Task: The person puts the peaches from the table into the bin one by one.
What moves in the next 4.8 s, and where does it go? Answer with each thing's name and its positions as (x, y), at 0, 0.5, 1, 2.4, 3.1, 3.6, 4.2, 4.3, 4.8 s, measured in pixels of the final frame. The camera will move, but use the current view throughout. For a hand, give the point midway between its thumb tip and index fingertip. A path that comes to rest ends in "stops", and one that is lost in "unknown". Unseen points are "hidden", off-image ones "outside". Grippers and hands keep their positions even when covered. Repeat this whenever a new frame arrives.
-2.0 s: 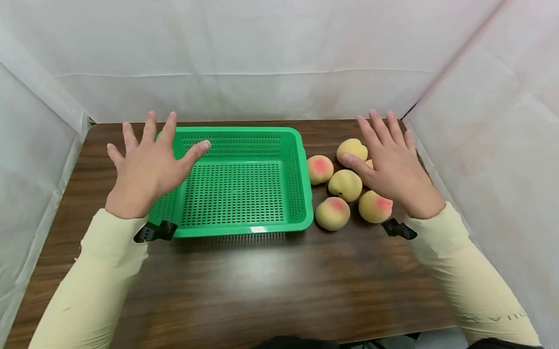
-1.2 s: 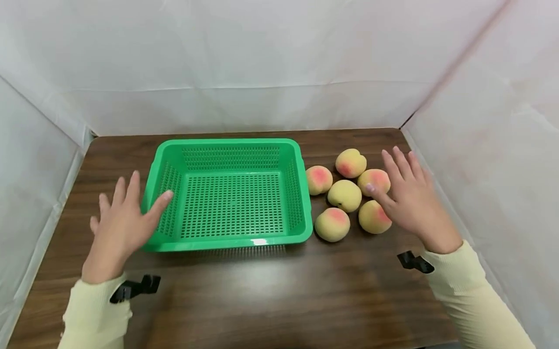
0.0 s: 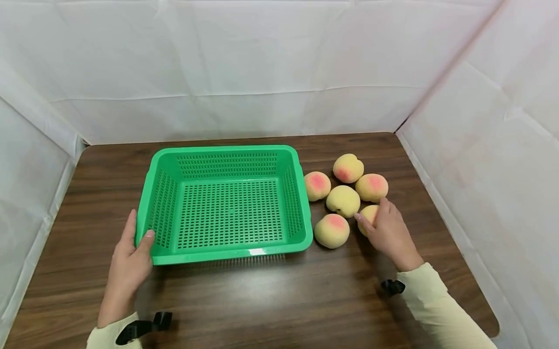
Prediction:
yellow and pink peach: (372, 221) (371, 221) (371, 221) (382, 214) (380, 205) (371, 199) (347, 186) (343, 184) (321, 176)
right hand: (369, 205) (364, 210) (364, 211) (374, 202) (370, 194) (362, 188) (336, 177) (333, 175) (310, 170)

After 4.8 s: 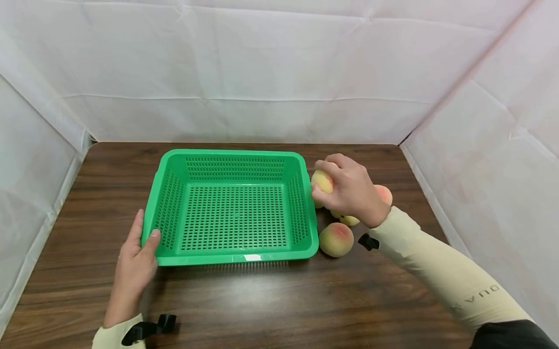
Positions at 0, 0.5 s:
yellow and pink peach: (328, 183) (300, 174)
right hand: (317, 177) (290, 171)

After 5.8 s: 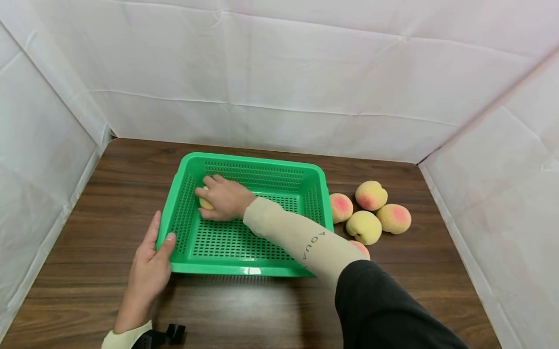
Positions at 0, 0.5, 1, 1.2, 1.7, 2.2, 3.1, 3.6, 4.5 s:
right hand: (205, 202) (203, 202) (201, 202) (201, 202) (207, 198) (220, 190) (265, 176) (307, 165) (391, 173)

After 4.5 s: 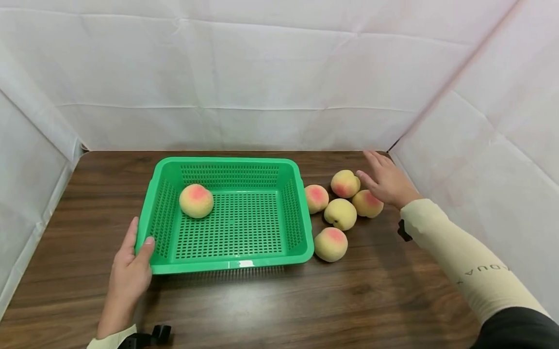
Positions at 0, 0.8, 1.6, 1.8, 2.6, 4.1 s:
yellow and pink peach: (368, 204) (367, 203) (367, 203) (367, 202) (375, 198) (375, 182)
right hand: (360, 163) (360, 188) (359, 194) (359, 195) (368, 190) (366, 176)

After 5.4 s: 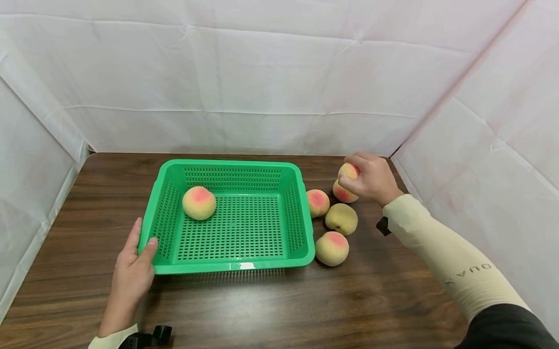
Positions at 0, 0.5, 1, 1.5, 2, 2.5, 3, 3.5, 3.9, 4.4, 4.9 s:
yellow and pink peach: (353, 175) (341, 172) (327, 170) (310, 171) (293, 172) (272, 174) (250, 178) (238, 178) (231, 182) (231, 191) (230, 198)
right hand: (344, 170) (331, 166) (317, 165) (301, 167) (284, 169) (263, 171) (246, 179) (233, 180) (225, 182) (225, 191) (224, 198)

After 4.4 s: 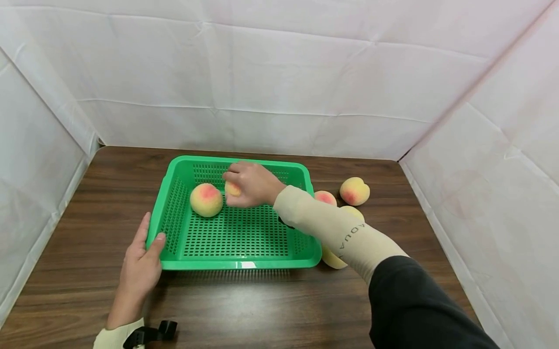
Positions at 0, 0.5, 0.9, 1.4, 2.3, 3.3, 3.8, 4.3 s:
yellow and pink peach: (238, 189) (237, 196) (237, 201) stops
right hand: (232, 189) (230, 196) (230, 200) (229, 202) (229, 199) (234, 190) stops

